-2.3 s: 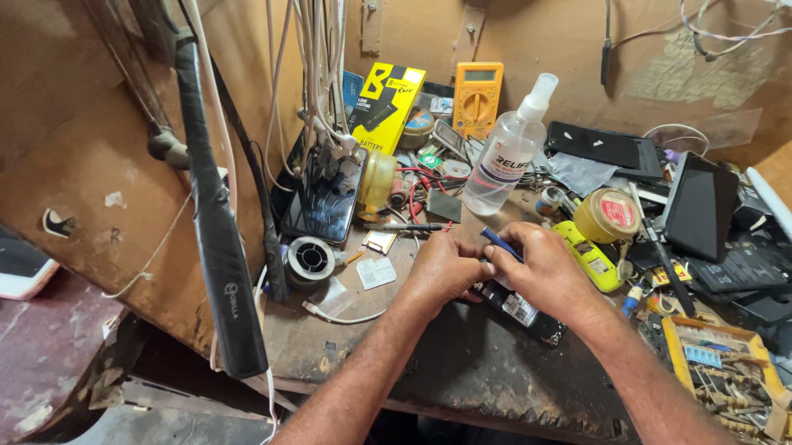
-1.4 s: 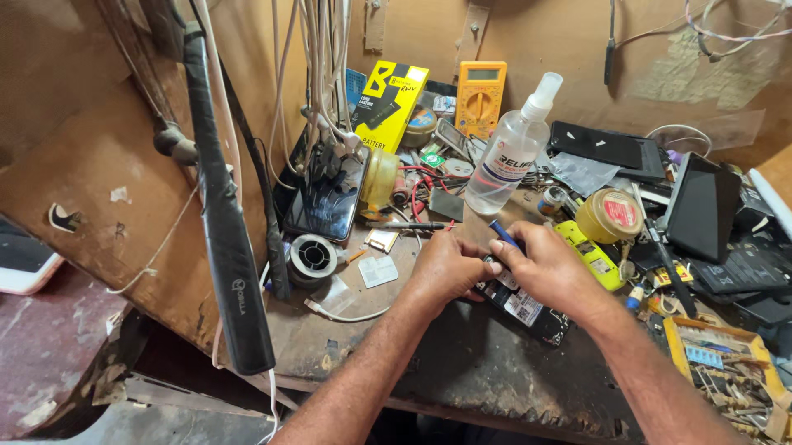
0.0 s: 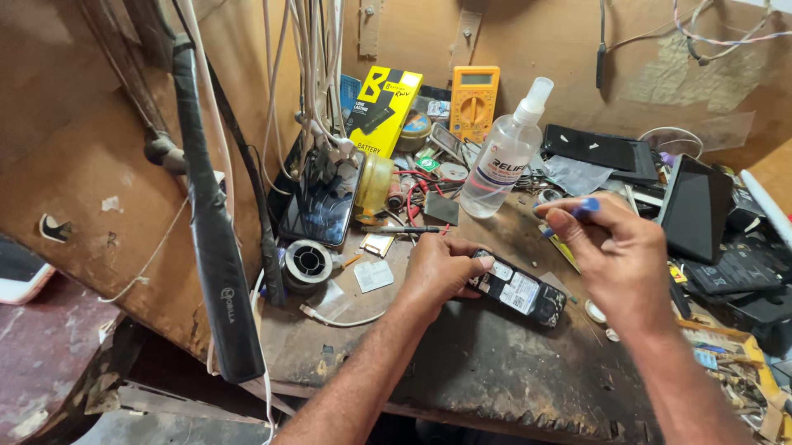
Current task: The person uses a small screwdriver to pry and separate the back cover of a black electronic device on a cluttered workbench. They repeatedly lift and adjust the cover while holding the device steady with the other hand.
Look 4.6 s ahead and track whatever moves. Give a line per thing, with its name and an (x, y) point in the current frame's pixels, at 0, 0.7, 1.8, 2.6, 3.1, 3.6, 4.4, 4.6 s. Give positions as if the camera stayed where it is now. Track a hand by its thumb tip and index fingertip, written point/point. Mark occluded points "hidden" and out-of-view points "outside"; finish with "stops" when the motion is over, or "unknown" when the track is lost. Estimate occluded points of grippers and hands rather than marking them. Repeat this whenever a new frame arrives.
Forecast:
black keypad phone with exposed back: (516, 290) (509, 270) stops
small blue screwdriver: (563, 220) (535, 228) (526, 230) (514, 221) (512, 222) (502, 222) (492, 218) (491, 217)
left hand: (489, 262)/(489, 257) (481, 248)/(480, 240) stops
right hand: (552, 219)/(548, 214) (536, 227)/(564, 201) (526, 228)/(552, 201) (513, 219)/(528, 191) (508, 220)/(526, 191) (493, 217)/(507, 199) (484, 214)/(500, 197) (489, 223)/(493, 198)

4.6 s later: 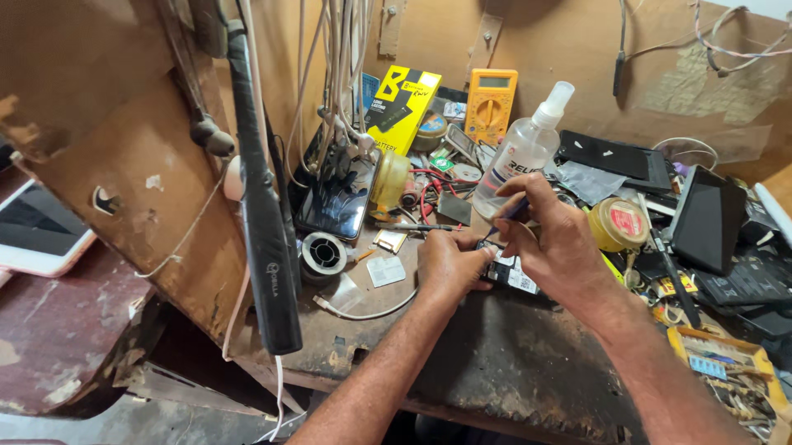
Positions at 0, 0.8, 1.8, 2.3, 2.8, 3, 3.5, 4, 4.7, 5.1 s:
right hand: (501, 224)/(507, 200) (496, 217)/(521, 197) (489, 217)/(516, 197) (496, 222)/(507, 194) (487, 217)/(512, 192) (490, 220)/(505, 194) (486, 218)/(509, 191) (483, 213)/(508, 182) (481, 213)/(500, 188) (486, 213)/(508, 185)

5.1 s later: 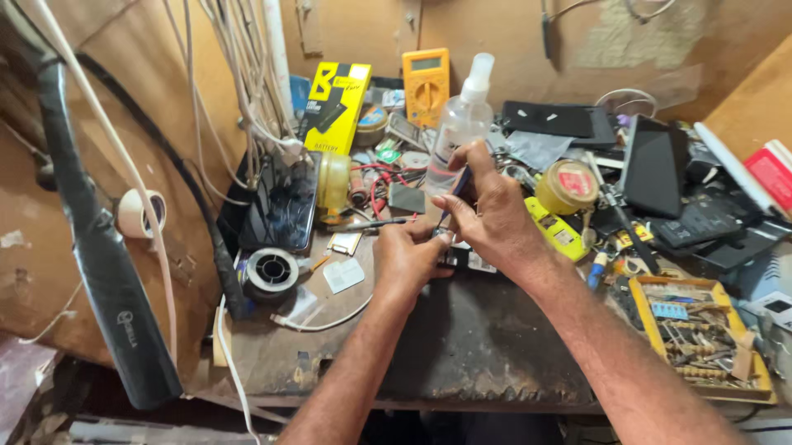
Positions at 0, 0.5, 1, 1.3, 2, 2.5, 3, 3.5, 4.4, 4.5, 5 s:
small blue screwdriver: (455, 194) (594, 257) (569, 292) (584, 280) (573, 290) (533, 248) (507, 245) (507, 247) (542, 206) (535, 208) (522, 227)
left hand: (450, 234)/(449, 232) (433, 230)/(435, 233) (457, 260)/(449, 238) (449, 263)/(446, 241) (449, 264)/(448, 245) (453, 254)/(445, 246) (458, 253)/(449, 249) (458, 253)/(451, 246) (465, 254)/(454, 247) stops
right hand: (441, 197)/(456, 166) (568, 258)/(567, 258) (539, 297)/(550, 288) (551, 279)/(562, 278) (545, 291)/(558, 288) (506, 239)/(508, 241) (484, 239)/(488, 240) (481, 242)/(486, 241) (535, 203)/(532, 195) (534, 209)/(533, 200) (529, 221)/(535, 200)

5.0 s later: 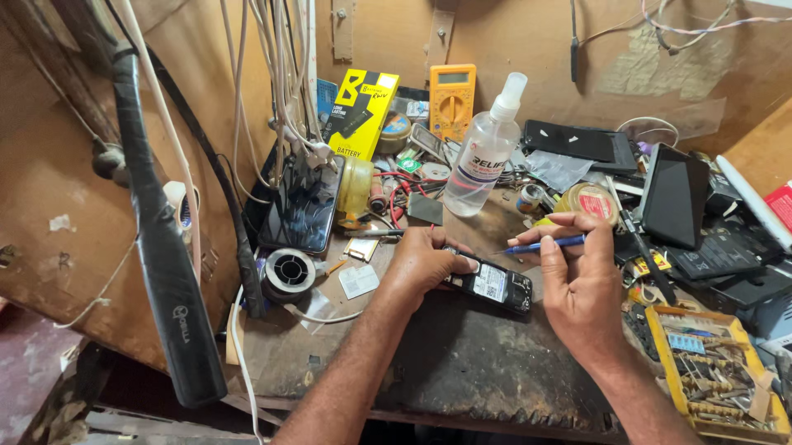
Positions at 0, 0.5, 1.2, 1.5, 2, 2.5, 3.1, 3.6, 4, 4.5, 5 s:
small blue screwdriver: (540, 246) (535, 251) (533, 251) (523, 249) (516, 236) (508, 225) (502, 225) stops
right hand: (547, 240)/(554, 220) (537, 247)/(543, 228) (532, 247)/(539, 229) (524, 244)/(536, 231) (507, 234)/(523, 224) (493, 230)/(509, 210) (490, 232)/(504, 211) (491, 225)/(510, 207) (493, 224)/(512, 208) (488, 223)/(512, 206) (484, 228)/(512, 212)

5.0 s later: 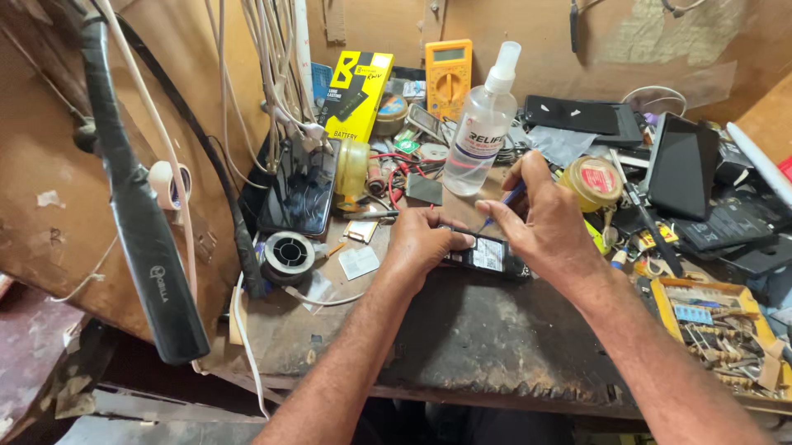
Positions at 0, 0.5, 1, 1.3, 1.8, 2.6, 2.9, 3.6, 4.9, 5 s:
black keypad phone with exposed back: (485, 255) (484, 251) (483, 252) (483, 255) (484, 255) (478, 254) (478, 260) (446, 241) (467, 244) (467, 244)
small blue screwdriver: (502, 205) (504, 198) (504, 198) (501, 201) (503, 204) (500, 205) (645, 182) (594, 294) (513, 232) (513, 232)
left hand: (469, 243)/(463, 232) (469, 237)/(463, 227) (466, 238)/(463, 228) (467, 242)/(463, 233) (468, 245)/(463, 235) (468, 243)/(461, 233) (469, 253)/(457, 236) (444, 239)/(448, 236) (469, 245)/(465, 243) (471, 245)/(465, 244)
right hand: (485, 207)/(513, 189) (480, 199)/(514, 174) (485, 200)/(510, 180) (481, 203)/(508, 186) (485, 205)/(515, 189) (486, 197)/(509, 175) (619, 186)/(614, 192) (566, 298)/(583, 294) (491, 231)/(496, 236) (491, 230)/(499, 235)

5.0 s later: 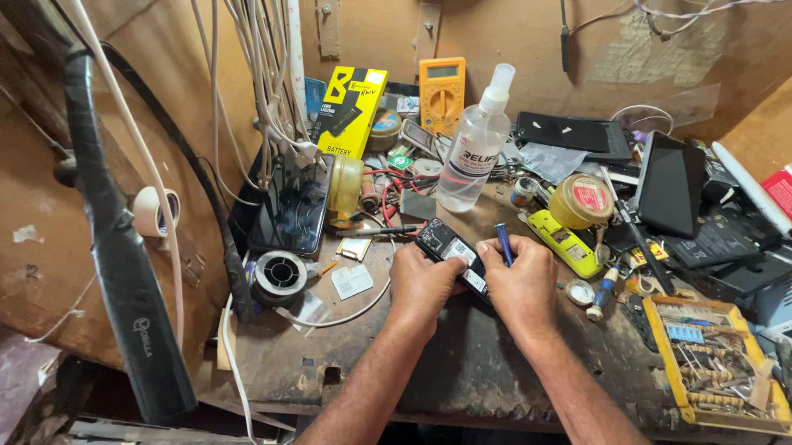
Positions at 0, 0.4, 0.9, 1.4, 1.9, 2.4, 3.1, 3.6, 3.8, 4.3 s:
small blue screwdriver: (506, 247) (509, 249) (516, 247) (507, 250) (520, 244) (520, 236) (507, 249) stops
right hand: (484, 245)/(492, 249) (486, 248)/(493, 252) (492, 244)/(491, 254) (481, 251)/(489, 248) (499, 236)/(510, 241) (503, 229)/(508, 237) (490, 244)/(498, 249) (488, 244)/(497, 247) (488, 244)/(497, 248) (492, 249)/(499, 247)

